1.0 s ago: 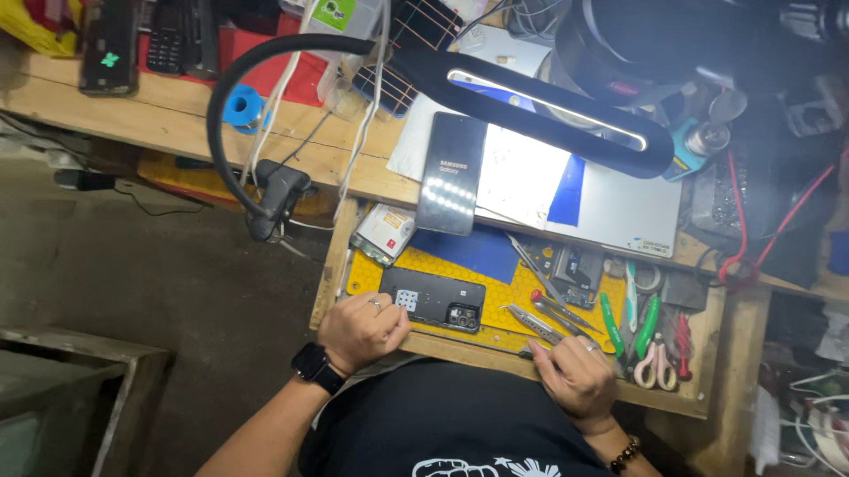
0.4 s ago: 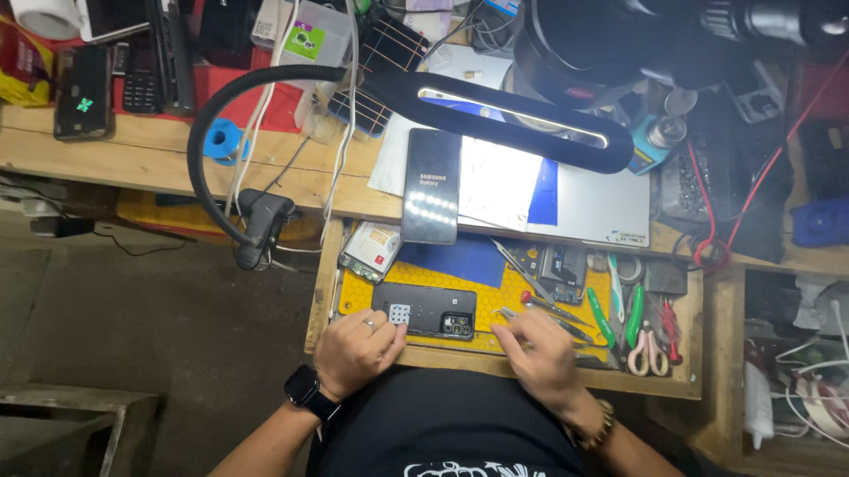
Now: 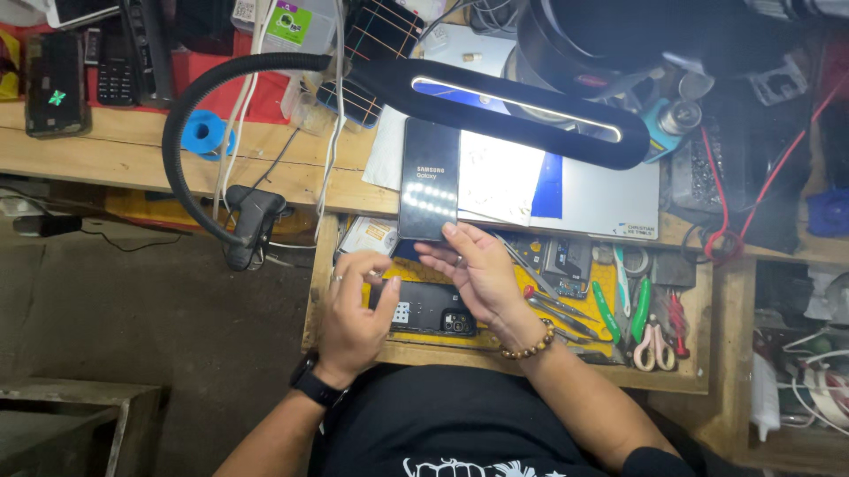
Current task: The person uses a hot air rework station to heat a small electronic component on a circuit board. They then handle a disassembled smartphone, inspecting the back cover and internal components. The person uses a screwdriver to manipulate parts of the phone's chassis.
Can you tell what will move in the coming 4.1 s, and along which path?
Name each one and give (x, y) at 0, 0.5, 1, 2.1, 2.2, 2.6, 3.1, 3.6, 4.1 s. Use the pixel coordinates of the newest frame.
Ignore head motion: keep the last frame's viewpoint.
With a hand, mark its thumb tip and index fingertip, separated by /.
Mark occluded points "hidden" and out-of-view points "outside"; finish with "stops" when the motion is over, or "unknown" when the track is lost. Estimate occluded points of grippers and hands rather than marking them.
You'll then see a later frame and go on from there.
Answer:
Samsung smartphone with open back: (428, 180) (443, 199) (408, 232) (411, 234) (406, 224) (389, 218) (385, 219) (382, 220) (390, 243)
red-capped precision screwdriver: (550, 310) hidden hidden (544, 275) (512, 281) (489, 286) (452, 293) (449, 292) (500, 275)
left hand: (394, 280)/(386, 264) (425, 236)/(391, 192) (395, 233)/(420, 197) (376, 207)/(434, 203) (375, 204)/(424, 197) (386, 219)/(394, 188) (386, 221)/(361, 164) (389, 220)/(366, 164) (403, 251)/(408, 241)
right hand: (451, 228)/(432, 227) (459, 256)/(447, 247) (466, 302)/(472, 279) (534, 277)/(535, 265) (506, 284)/(507, 275) (479, 285)/(465, 288) (443, 298)/(454, 267) (441, 298)/(452, 271) (490, 278)/(513, 251)

